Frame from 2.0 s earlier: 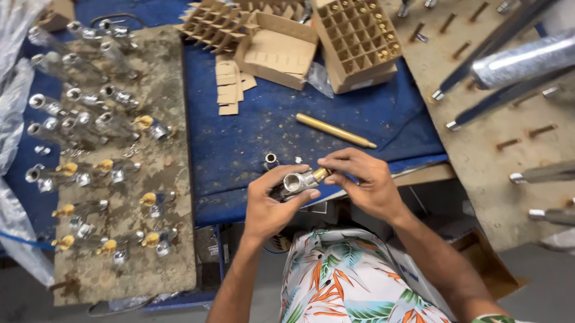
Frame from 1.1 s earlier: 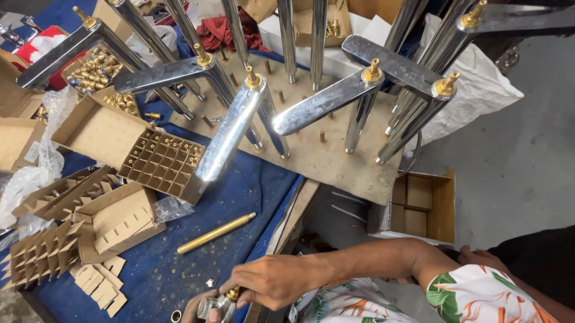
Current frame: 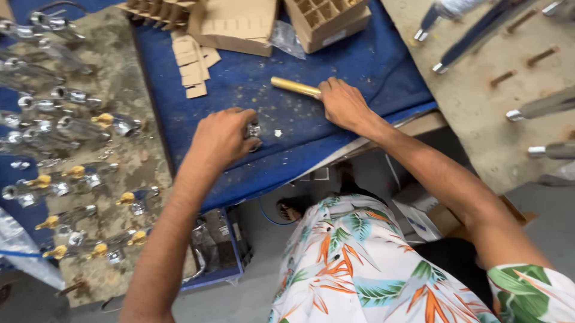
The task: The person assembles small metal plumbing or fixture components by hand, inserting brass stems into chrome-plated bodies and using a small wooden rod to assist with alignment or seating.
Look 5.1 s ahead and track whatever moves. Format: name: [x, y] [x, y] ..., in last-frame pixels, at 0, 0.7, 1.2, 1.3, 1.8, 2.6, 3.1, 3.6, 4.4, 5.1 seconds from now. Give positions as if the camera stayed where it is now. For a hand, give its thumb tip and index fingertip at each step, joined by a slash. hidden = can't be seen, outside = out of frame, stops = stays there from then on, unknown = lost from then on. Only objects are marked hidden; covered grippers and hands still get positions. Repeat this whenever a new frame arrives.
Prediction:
brass rod tool: [314, 92] [318, 144] [295, 145] [298, 142] [309, 138] [311, 145] [351, 110] [339, 73] [316, 67] [325, 64]
chrome valve body: [250, 131] [247, 146] [246, 145] [249, 143] hidden hidden hidden [159, 132] [44, 309] [55, 308]
brass valve stem: hidden hidden hidden hidden hidden hidden hidden [172, 120] [22, 318] [30, 314]
left hand: [255, 142]/[249, 121] [252, 159]/[249, 137] [255, 157]/[251, 137] [262, 156]/[252, 138] [294, 91]/[268, 107] [286, 104]/[271, 92] [301, 110]/[271, 106] [189, 125]/[168, 92] [75, 271]/[48, 285] [131, 316]/outside
right hand: [318, 96]/[324, 93] [318, 150]/[328, 148] [294, 149]/[313, 149] [294, 148]/[313, 147] [304, 143]/[325, 143] [303, 151]/[326, 150] [346, 117]/[369, 117] [341, 84]/[351, 65] [299, 58]/[306, 39] [123, 125]/[107, 96]

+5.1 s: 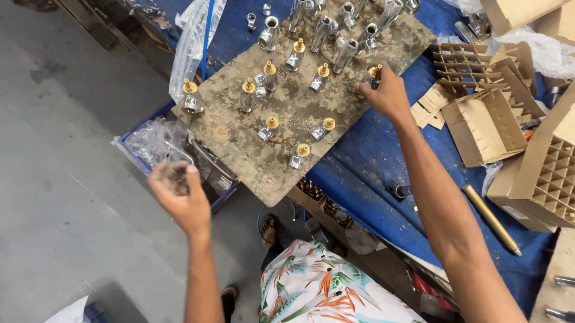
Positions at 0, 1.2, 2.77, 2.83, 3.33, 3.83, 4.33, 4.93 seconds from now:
chrome valve body: [345, 55] [375, 214] [311, 222] [301, 230] [270, 214] [293, 194] [369, 231] [363, 235]
brass valve stem: hidden hidden hidden hidden hidden [527, 205] [457, 267] [444, 265]
left hand: [193, 169]/[167, 161] [392, 207]/[401, 209] [318, 215]/[329, 213] [313, 217]/[323, 214] [291, 203]/[300, 205] [335, 209]/[335, 204] [440, 262]/[442, 249] [425, 256]/[422, 247]
right hand: [355, 85]/[373, 64] [433, 209]/[434, 188] unknown

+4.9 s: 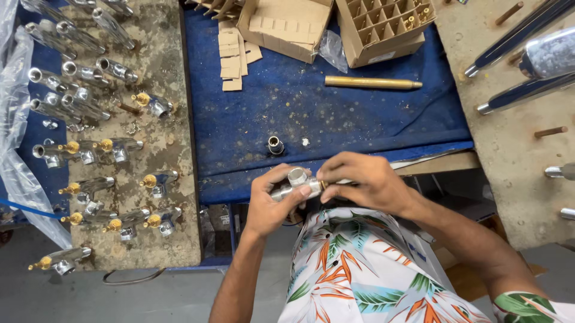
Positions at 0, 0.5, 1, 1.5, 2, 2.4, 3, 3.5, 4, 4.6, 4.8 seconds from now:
brass rod tool: [373, 83] [373, 83] [373, 83] [373, 83] [373, 83] [373, 83] [371, 72] [372, 107] [338, 148] [326, 144] [330, 141]
chrome valve body: [296, 185] [299, 194] [309, 205] [299, 197] [276, 166] [274, 166] [271, 122] [273, 129] [283, 138] stops
brass valve stem: [323, 184] [325, 192] [320, 181] [314, 171] [309, 160] [304, 161] hidden hidden hidden hidden hidden
left hand: [308, 188]/[308, 177] [308, 194]/[314, 183] [316, 207]/[321, 194] [308, 200]/[307, 185] [286, 166]/[284, 150] [284, 168]/[281, 151] [283, 129]/[277, 112] [277, 140]/[276, 119] [275, 151]/[276, 134] [299, 148]/[276, 137] [322, 97]/[289, 111]
right hand: [327, 197]/[322, 180] [326, 193]/[327, 184] [332, 204]/[339, 200] [322, 191]/[330, 194] [308, 170]/[308, 156] [309, 152]/[317, 168] [370, 77]/[379, 71] [368, 114]/[380, 126] [333, 155]/[343, 154] [316, 151]/[334, 152] [316, 145]/[335, 149]

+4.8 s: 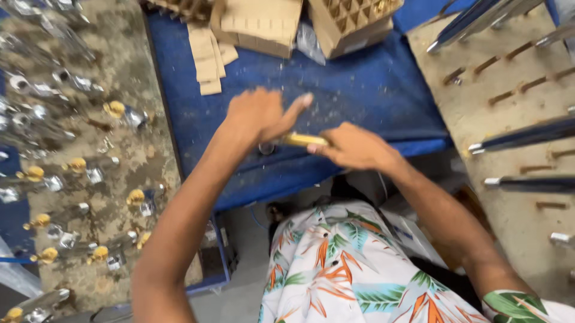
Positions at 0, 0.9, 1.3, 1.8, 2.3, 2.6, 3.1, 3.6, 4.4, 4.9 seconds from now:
brass rod tool: [322, 142] [317, 148] [318, 143] [325, 137] [337, 138] [339, 140] [342, 133] [344, 102] [325, 86] [325, 85]
chrome valve body: [273, 141] [278, 135] [276, 129] [280, 126] [291, 116] [291, 116] [293, 111] [104, 117] [21, 123] [41, 105]
brass valve stem: hidden hidden hidden hidden hidden hidden hidden [137, 97] outside [22, 101]
left hand: [311, 97]/[275, 115] [305, 105]/[299, 94] [298, 102]/[298, 94] [309, 102]/[288, 105] [314, 103]/[292, 105] [314, 102]/[292, 104] [286, 125]/[294, 110] [111, 101]/[120, 96] [46, 110]/outside [73, 105]/[31, 90]
right hand: [308, 147]/[325, 148] [300, 157]/[329, 158] [301, 149]/[327, 150] [308, 147]/[336, 147] [314, 143]/[335, 146] [314, 144]/[333, 148] [325, 143]/[347, 139] [336, 109]/[356, 104] [315, 90]/[323, 73] [315, 89]/[325, 71]

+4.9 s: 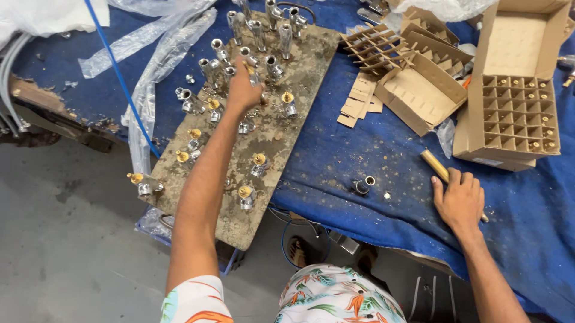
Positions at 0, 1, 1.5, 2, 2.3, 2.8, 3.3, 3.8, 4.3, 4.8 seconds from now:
brass rod tool: [450, 181] [475, 190] [475, 190] [475, 190] [475, 190] [475, 190] [475, 190] [475, 190] [475, 190] [453, 191]
chrome valve body: [252, 74] [259, 97] stops
brass valve stem: [249, 66] [257, 84] stops
chrome valve body: hidden [232, 109] [321, 238] [357, 224] [359, 220] [375, 232] [374, 208] [372, 184] [344, 181] [358, 182]
brass valve stem: hidden hidden hidden hidden [539, 146] [487, 163] [441, 178] [400, 192] [361, 188] hidden
left hand: [263, 84]/[250, 62] [231, 120]/[224, 105] [309, 232]/[320, 209] [351, 226]/[355, 212] [365, 227]/[360, 211] [385, 244]/[385, 225] [426, 232]/[426, 220] [377, 183]/[370, 181] [361, 172]/[348, 171] [378, 189]/[358, 168]
right hand: [434, 179]/[450, 172] [546, 135]/[552, 130] [544, 125]/[551, 120] [537, 114]/[545, 111] [557, 150]/[553, 153] [423, 256]/[428, 244] [413, 260]/[407, 264] [467, 255]/[461, 250] [444, 247]/[440, 247] [445, 206]/[458, 200]

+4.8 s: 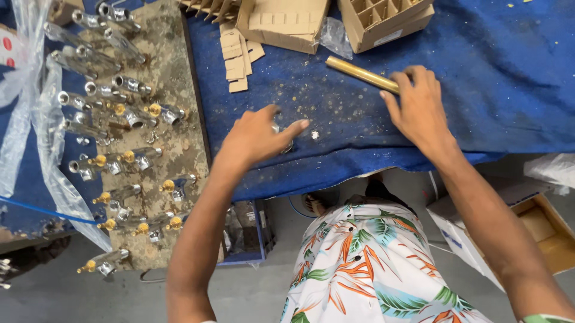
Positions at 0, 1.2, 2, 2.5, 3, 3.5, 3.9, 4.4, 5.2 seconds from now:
brass rod tool: [373, 79] [335, 143] [341, 133] [343, 133] [346, 134] [339, 136] [385, 101] [383, 69] [401, 61]
chrome valve body: [279, 133] [277, 132] [289, 125] hidden hidden hidden hidden [167, 67] [99, 102]
left hand: [300, 128]/[274, 118] [281, 141]/[274, 118] [291, 84]/[290, 91] [335, 76]/[319, 69] [330, 76]/[323, 64] [326, 78]/[319, 68] [326, 121]/[308, 97] [179, 86]/[185, 72] [120, 104]/[71, 93]
right hand: [383, 95]/[392, 80] [338, 148]/[351, 150] [339, 136]/[361, 137] [339, 137]/[367, 133] [339, 141]/[370, 136] [334, 142]/[365, 139] [383, 110]/[413, 103] [386, 74]/[400, 61] [397, 66]/[415, 59]

